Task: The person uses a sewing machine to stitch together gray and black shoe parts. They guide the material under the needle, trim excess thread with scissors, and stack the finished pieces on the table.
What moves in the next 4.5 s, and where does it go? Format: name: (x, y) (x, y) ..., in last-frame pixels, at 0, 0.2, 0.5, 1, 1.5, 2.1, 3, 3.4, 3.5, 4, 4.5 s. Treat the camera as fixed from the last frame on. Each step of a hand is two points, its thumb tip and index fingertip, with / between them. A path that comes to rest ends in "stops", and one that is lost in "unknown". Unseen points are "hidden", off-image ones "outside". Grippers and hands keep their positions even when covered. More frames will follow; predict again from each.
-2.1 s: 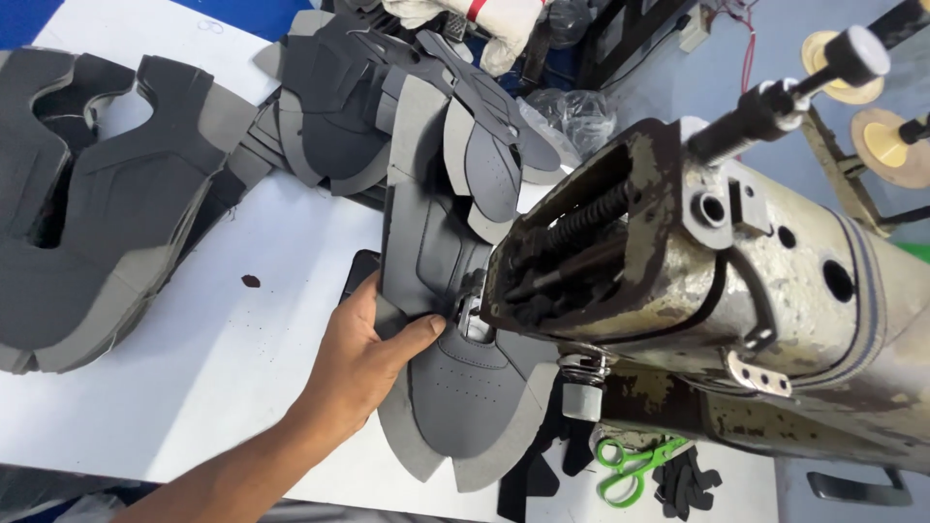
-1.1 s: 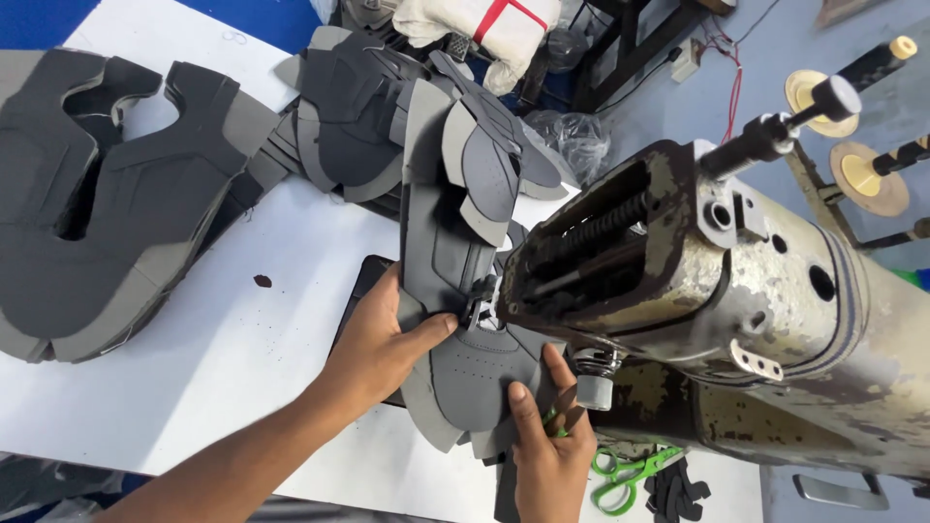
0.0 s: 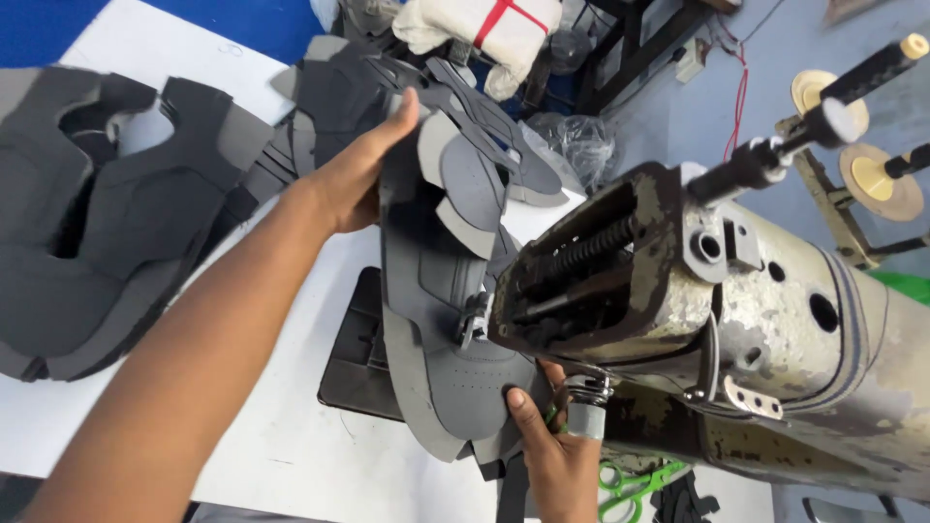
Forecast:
gray and black shoe upper: (465, 177) (476, 162) (388, 129) (73, 100) (63, 188) (221, 118) (365, 99) stops
gray and black shoe upper: (443, 320) (431, 323) (382, 367) (387, 460) (387, 460) (387, 460) (437, 333) (441, 327) (440, 324) (440, 283) (481, 269)
green-handled thread snips: (554, 414) (556, 411) (563, 397) (471, 381) (258, 345) (303, 369) (536, 429) (544, 427) (548, 417) (558, 428) (541, 515)
left hand: (414, 102)/(446, 130) (426, 75)/(467, 125) (124, 22)/(353, 73) (130, 159)/(130, 145) (21, 281)/outside (92, 325)/(117, 247) (441, 319)/(418, 303) (449, 308)/(426, 297) (451, 300)/(427, 291) (465, 269)/(440, 235) (450, 263)/(433, 220)

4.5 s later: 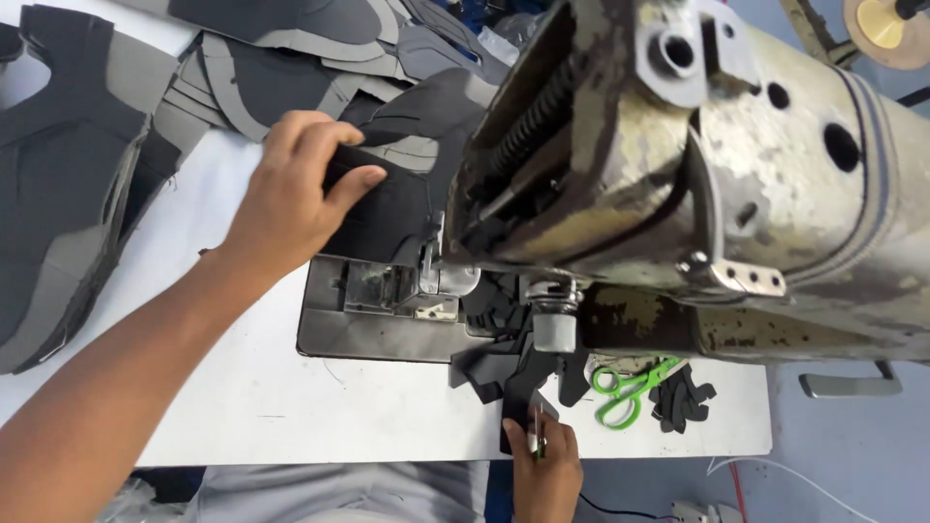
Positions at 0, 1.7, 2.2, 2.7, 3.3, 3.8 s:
gray and black shoe upper: (414, 182) (378, 194) stops
gray and black shoe upper: (51, 189) outside (363, 432) (384, 415) (369, 398) (365, 405)
green-handled thread snips: (538, 433) hidden hidden hidden (408, 507) (408, 501)
left hand: (379, 182)/(350, 135) outside outside/(222, 497) (308, 489)/(332, 466) outside/(318, 481) (306, 520)/(323, 475)

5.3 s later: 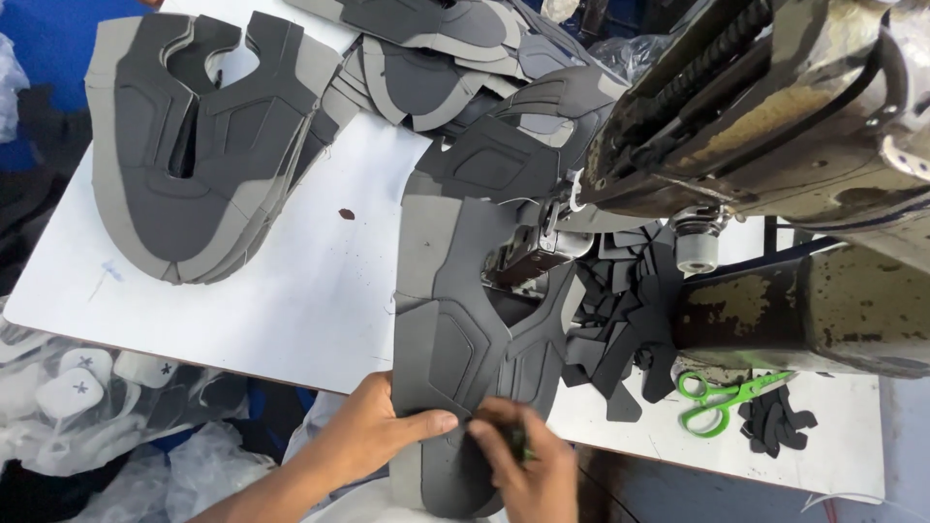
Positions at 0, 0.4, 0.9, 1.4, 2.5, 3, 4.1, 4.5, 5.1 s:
gray and black shoe upper: (472, 356) (495, 360) (506, 369) (505, 368) (506, 366) (490, 362) (482, 370) (496, 359) (531, 363)
green-handled thread snips: (519, 440) (578, 444) (598, 454) (599, 451) (595, 456) (590, 438) (551, 441) (568, 467) (595, 482)
left hand: (448, 420)/(449, 400) (466, 413)/(467, 393) (468, 413)/(462, 395) (467, 413)/(463, 393) (471, 410)/(468, 399) (462, 399)/(459, 387) (481, 443)/(481, 409) (479, 464)/(482, 432) (506, 390)/(478, 386)
right hand: (481, 425)/(494, 405) (540, 434)/(557, 401) (546, 435)/(574, 401) (550, 434)/(574, 400) (552, 435)/(567, 413) (554, 422)/(568, 406) (499, 434)/(518, 411) (515, 450)/(534, 429) (539, 455)/(562, 432)

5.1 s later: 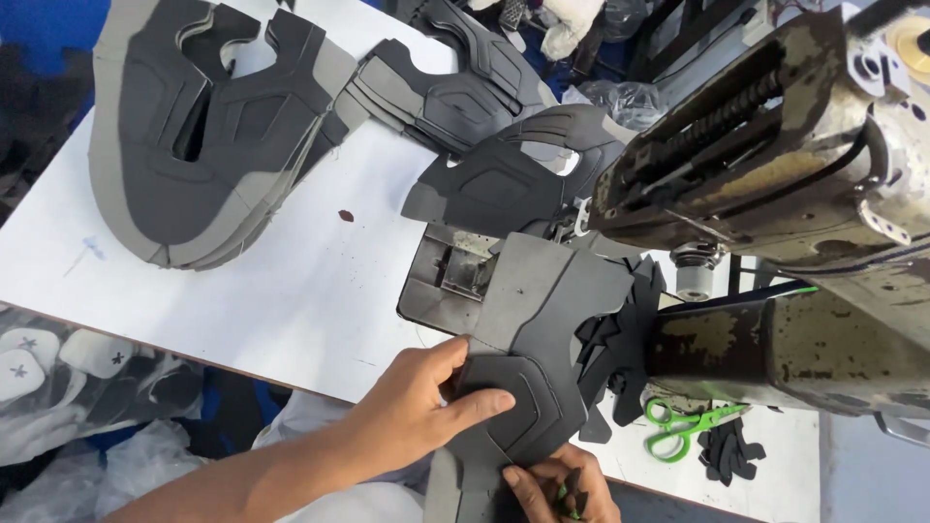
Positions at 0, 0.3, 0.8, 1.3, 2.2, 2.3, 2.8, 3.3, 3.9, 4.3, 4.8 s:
gray and black shoe upper: (523, 378) (525, 379) (521, 389) (528, 367) (535, 313) (538, 308) (547, 304) (548, 299) (502, 303) (495, 297) (492, 294)
green-handled thread snips: (570, 497) (567, 497) (562, 507) (562, 481) (596, 374) (602, 364) (613, 351) (621, 310) (586, 297) (576, 298) (597, 298)
left hand: (507, 401)/(477, 394) (515, 389)/(461, 393) (508, 362)/(466, 371) (515, 340)/(502, 319) (535, 248)/(509, 238) (535, 245)/(503, 239) (520, 292)/(508, 268) (527, 261)/(504, 257) (528, 227)/(545, 220) (526, 269)/(516, 225) (516, 266)/(517, 225)
right hand: (518, 467)/(542, 447) (518, 470)/(544, 448) (513, 479)/(546, 464) (512, 460)/(567, 416) (538, 360)/(598, 307) (543, 354)/(600, 300) (553, 344)/(611, 282) (565, 309)/(600, 286) (530, 290)/(561, 255) (521, 284)/(555, 253) (555, 282)/(565, 257)

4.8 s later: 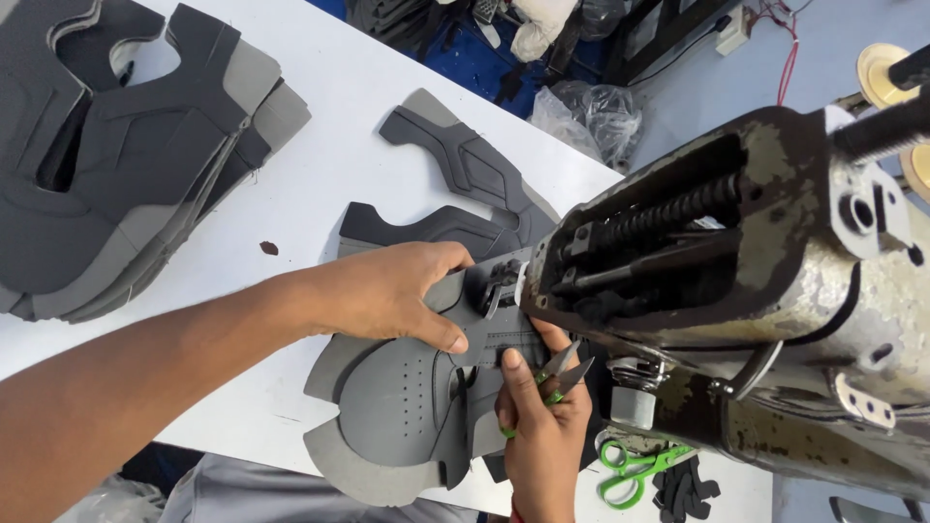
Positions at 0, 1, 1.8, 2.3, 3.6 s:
gray and black shoe upper: (436, 370) (461, 335) (456, 324) (483, 347) (493, 320)
green-handled thread snips: (558, 375) (527, 494) (530, 479) (582, 417) (583, 389)
left hand: (460, 351)/(471, 287) (489, 301)/(515, 251) (496, 293)/(498, 254) (469, 309)/(473, 265) (487, 289)/(476, 238)
right hand: (511, 355)/(526, 320) (509, 462)/(516, 434) (511, 454)/(514, 401) (534, 391)/(596, 347) (543, 362)/(559, 342)

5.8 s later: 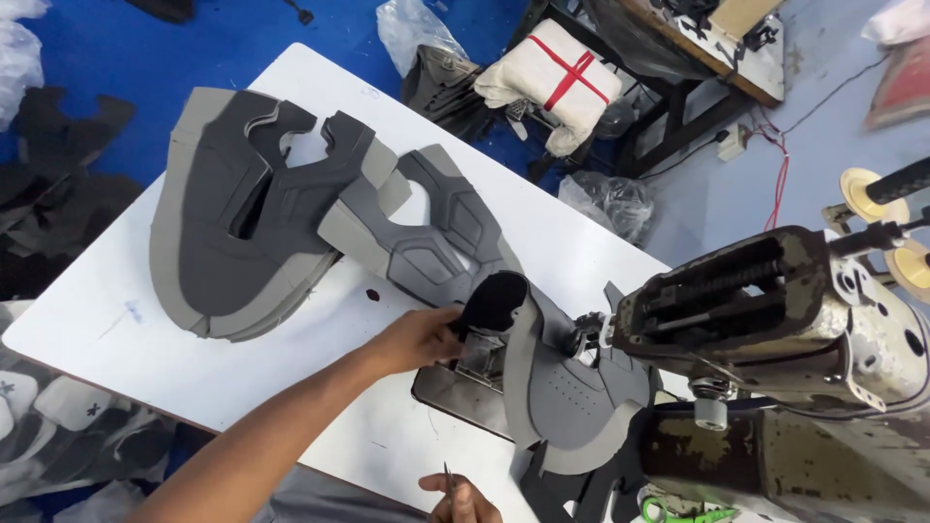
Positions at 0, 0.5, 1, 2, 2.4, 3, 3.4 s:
gray and black shoe upper: (432, 244) (427, 248) (409, 273) (403, 291) (444, 165) (547, 178) hidden
gray and black shoe upper: (559, 363) (559, 375) (550, 376) (564, 372) (564, 372) (572, 371) (538, 344)
green-handled thread snips: hidden hidden (441, 483) (406, 395) (462, 462) (539, 484) (649, 431)
left hand: (460, 352)/(467, 316) (451, 345)/(438, 340) (402, 369)/(403, 351) (364, 386)/(377, 326) (394, 278)/(431, 237) (563, 298)/(543, 328) (556, 352)/(554, 369)

